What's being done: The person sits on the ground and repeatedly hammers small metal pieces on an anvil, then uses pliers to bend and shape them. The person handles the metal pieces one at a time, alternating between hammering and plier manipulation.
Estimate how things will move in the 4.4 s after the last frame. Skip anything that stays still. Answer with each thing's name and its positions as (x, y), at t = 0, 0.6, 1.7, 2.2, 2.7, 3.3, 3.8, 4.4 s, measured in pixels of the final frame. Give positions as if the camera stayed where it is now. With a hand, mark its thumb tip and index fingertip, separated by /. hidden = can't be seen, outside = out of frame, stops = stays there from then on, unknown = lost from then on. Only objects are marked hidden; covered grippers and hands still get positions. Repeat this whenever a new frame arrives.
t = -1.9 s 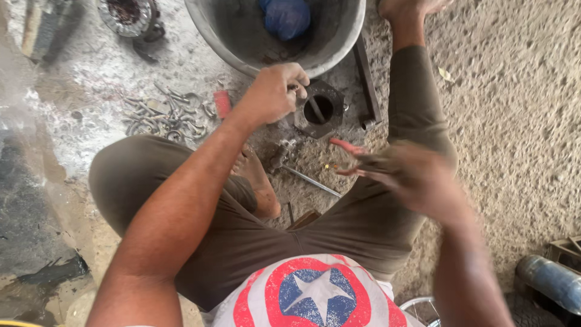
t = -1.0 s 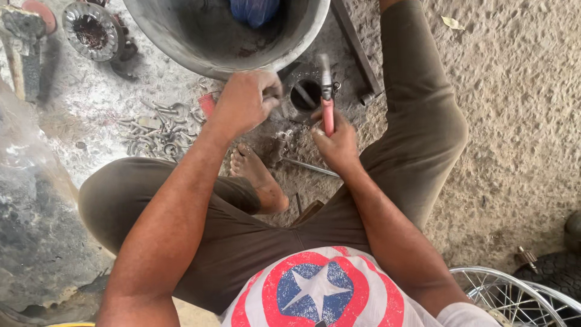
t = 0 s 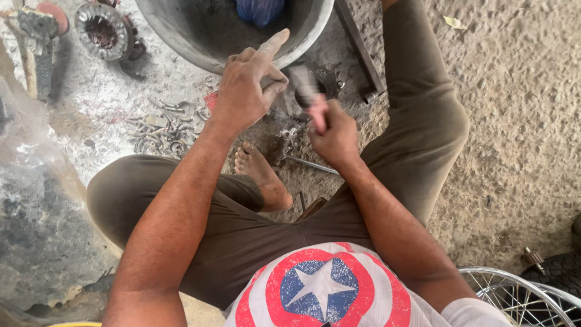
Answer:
red-handled pliers: (314, 103) (309, 103) (312, 105) (298, 100) (299, 104) (308, 98) (301, 101) (302, 98)
small copper wire piece: (275, 83) (275, 79) hidden hidden (272, 79) (268, 69) (265, 63) (265, 61)
left hand: (284, 85)/(283, 34) (285, 82)/(288, 33) (279, 84)/(283, 35) (269, 88)/(274, 42) (277, 83)/(281, 49) (266, 63)/(268, 45) (263, 58)/(263, 44) (264, 54)/(259, 50)
right hand: (316, 123)/(323, 116) (313, 125)/(320, 118) (306, 124)/(313, 113) (299, 127)/(308, 118) (301, 126)/(311, 117) (303, 118)/(319, 120) (297, 124)/(297, 109) (298, 123)/(303, 111)

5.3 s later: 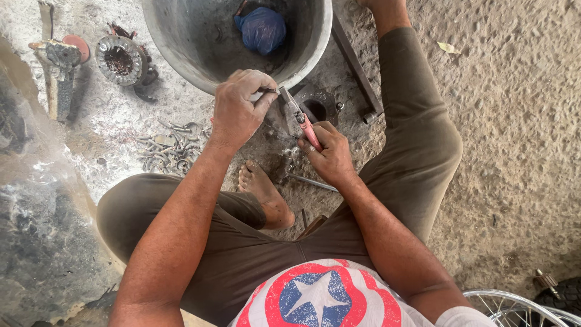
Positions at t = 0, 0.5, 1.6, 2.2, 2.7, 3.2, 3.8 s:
red-handled pliers: (302, 120) (303, 122) (311, 118) (302, 124) (302, 122) (306, 116) (318, 105)
small copper wire piece: (271, 91) (270, 93) (271, 94) (265, 96) (265, 96) (270, 95) (267, 131)
left hand: (276, 94)/(272, 89) (275, 98)/(277, 80) (279, 98)/(278, 76) (276, 100)/(276, 76) (274, 100)/(277, 79) (274, 98)/(275, 86) (266, 134)/(261, 127)
right hand: (299, 141)/(305, 139) (302, 143)/(312, 139) (305, 136)/(318, 140) (304, 136)/(314, 140) (302, 135)/(313, 140) (304, 134)/(318, 141) (310, 130)/(320, 138)

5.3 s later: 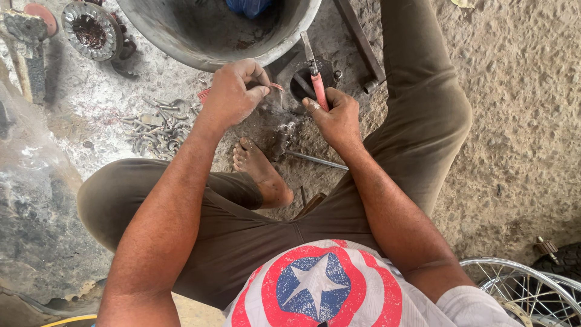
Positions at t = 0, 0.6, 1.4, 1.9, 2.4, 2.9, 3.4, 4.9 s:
red-handled pliers: (315, 74) (320, 74) (289, 129) (297, 132) stops
metal-handled ball-peen hammer: (306, 157) (306, 157) (306, 157) (306, 157) (296, 146) (266, 165) (256, 83) (260, 78)
small copper wire piece: (274, 86) (271, 83) (273, 84) (275, 81) (286, 79) stops
left hand: (266, 90)/(265, 84) (268, 85)/(273, 82) (266, 90)/(270, 88) (276, 80)/(270, 78) (290, 84)/(278, 78) (289, 81)/(282, 75) (289, 80)/(286, 74) (289, 83)/(288, 73)
right hand: (306, 103)/(320, 113) (309, 100)/(316, 107) (294, 142)/(306, 140) (302, 162)/(301, 156) (295, 154)/(298, 154) (284, 141)/(293, 130) (316, 87)/(318, 93) (306, 91)/(315, 105)

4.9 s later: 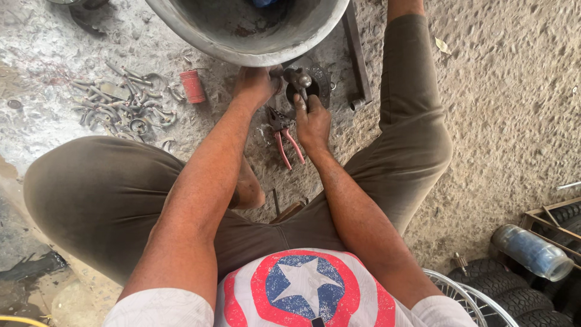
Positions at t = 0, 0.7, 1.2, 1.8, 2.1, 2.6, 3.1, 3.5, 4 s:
metal-handled ball-peen hammer: (301, 89) (304, 87) (295, 92) (297, 93) (304, 87) (305, 87) (295, 89) (289, 89) (295, 89)
right hand: (295, 95)/(301, 110) (295, 92)/(300, 108) (291, 96)/(299, 110) (293, 96)/(292, 103) (298, 91)/(299, 101) (298, 92)/(298, 104) (289, 97)/(295, 105) (288, 97)/(291, 104) (290, 98)/(292, 101)

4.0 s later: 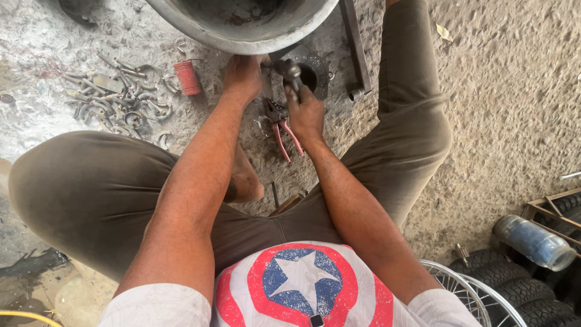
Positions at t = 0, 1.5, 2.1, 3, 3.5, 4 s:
metal-handled ball-peen hammer: (292, 79) (296, 76) (272, 117) (287, 132) stops
left hand: (268, 69)/(268, 61) (279, 66)/(275, 57) (272, 60)/(265, 57) (284, 67)/(280, 54) unknown
right hand: (288, 89)/(289, 93) (290, 84)/(292, 95) (270, 120)/(273, 113) (290, 79)/(295, 78) (274, 95)/(276, 86) (271, 93)/(274, 89)

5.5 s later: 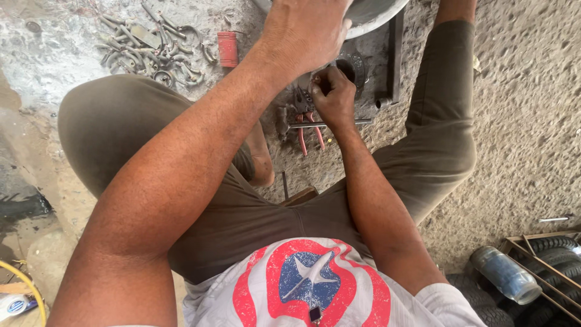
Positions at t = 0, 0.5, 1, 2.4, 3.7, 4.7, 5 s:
right hand: (316, 82)/(319, 79) (311, 83)/(315, 81) (310, 83)/(316, 82) (309, 86)/(314, 82) (290, 94)/(295, 93) (293, 127)/(299, 123) (290, 120)/(302, 131)

